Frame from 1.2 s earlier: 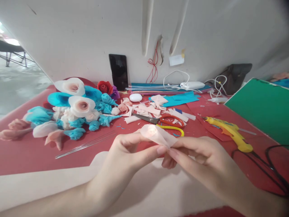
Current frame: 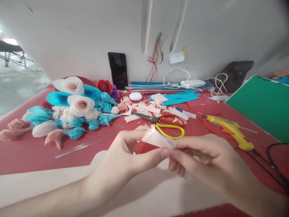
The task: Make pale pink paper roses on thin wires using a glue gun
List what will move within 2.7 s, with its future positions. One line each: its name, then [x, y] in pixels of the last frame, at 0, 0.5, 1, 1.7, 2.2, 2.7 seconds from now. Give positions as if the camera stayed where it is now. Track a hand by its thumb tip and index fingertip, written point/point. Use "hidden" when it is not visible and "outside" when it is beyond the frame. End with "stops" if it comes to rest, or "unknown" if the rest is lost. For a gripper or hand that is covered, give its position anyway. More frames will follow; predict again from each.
pale pink paper rose on wire: [158, 138] [159, 151] [157, 148] [157, 153] [154, 147] [153, 148]
left hand: [170, 152]/[175, 158] [175, 159]/[175, 153] [170, 151]/[170, 153] [168, 157]/[168, 158] [162, 150]/[163, 154] [162, 149]/[161, 153]
right hand: [169, 154]/[172, 172] [175, 157]/[182, 173] [168, 156]/[170, 165] [171, 156]/[175, 170] [174, 143]/[175, 146] [229, 125]/[233, 132]

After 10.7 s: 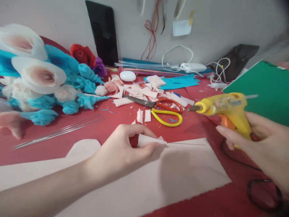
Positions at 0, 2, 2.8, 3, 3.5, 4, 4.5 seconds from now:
yellow glue gun: [228, 110] [228, 117] stops
right hand: [216, 127]/[224, 127] [215, 86]/[219, 96] [170, 146]/[166, 147] [171, 145]/[167, 149] [169, 144]/[166, 151] [176, 145]/[165, 146] [178, 143]/[166, 142]

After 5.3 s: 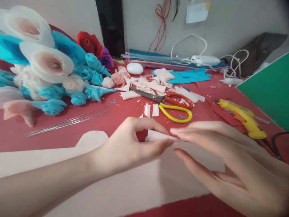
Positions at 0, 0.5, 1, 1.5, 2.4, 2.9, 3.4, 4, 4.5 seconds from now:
pale pink paper rose on wire: [159, 136] [161, 135] [178, 124] [179, 105] [190, 118] [208, 144] [224, 88] [215, 74] [230, 57]
left hand: [171, 139]/[170, 143] [173, 142]/[173, 141] [190, 139]/[188, 149] [197, 126]/[189, 149] unknown
right hand: [188, 145]/[177, 134] [173, 138]/[174, 159] [174, 149]/[171, 164] [181, 157]/[168, 171] [180, 161]/[174, 180] [182, 167]/[179, 180] [197, 127]/[179, 134] [201, 107]/[200, 126] [212, 102]/[204, 122]

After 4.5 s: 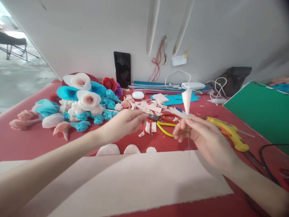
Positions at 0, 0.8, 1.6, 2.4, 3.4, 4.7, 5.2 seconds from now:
pale pink paper rose on wire: [187, 99] [155, 131] stops
left hand: [148, 120]/[150, 126] [133, 148]/[136, 154] [134, 150]/[139, 157] [134, 149]/[141, 156] [134, 149]/[135, 155] [132, 150]/[136, 154] [137, 138]/[135, 143]
right hand: [183, 122]/[181, 135] [161, 145]/[162, 157] [161, 145]/[161, 156] [161, 145]/[160, 155] [161, 145]/[160, 155] [161, 146]/[161, 156] [162, 143]/[161, 154]

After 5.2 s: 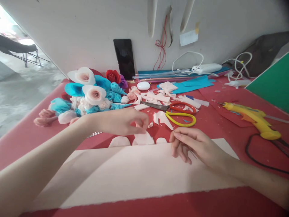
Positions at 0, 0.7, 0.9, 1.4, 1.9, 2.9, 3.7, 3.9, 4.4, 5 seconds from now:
pale pink paper rose on wire: [164, 119] [198, 123] [205, 122] [187, 127] [188, 129] [187, 130] [200, 131] [204, 131] [197, 140] [197, 147]
pale pink paper petal: [144, 139] [174, 124] [176, 116] [176, 120] [174, 128] [175, 129] [185, 134] [188, 137] [184, 138] [184, 141]
left hand: [145, 129]/[143, 134] [181, 126]/[182, 112] [174, 117]/[176, 139] [189, 126]/[210, 146] [195, 144]/[196, 157] [196, 144]/[192, 135] unknown
right hand: [172, 133]/[171, 144] [188, 133]/[182, 146] [192, 132]/[179, 139] [181, 141]/[172, 156] [183, 146]/[173, 163] [183, 144]/[178, 163] [196, 147]/[191, 173] [201, 148]/[196, 180] [192, 159]/[195, 187] [199, 166]/[184, 189]

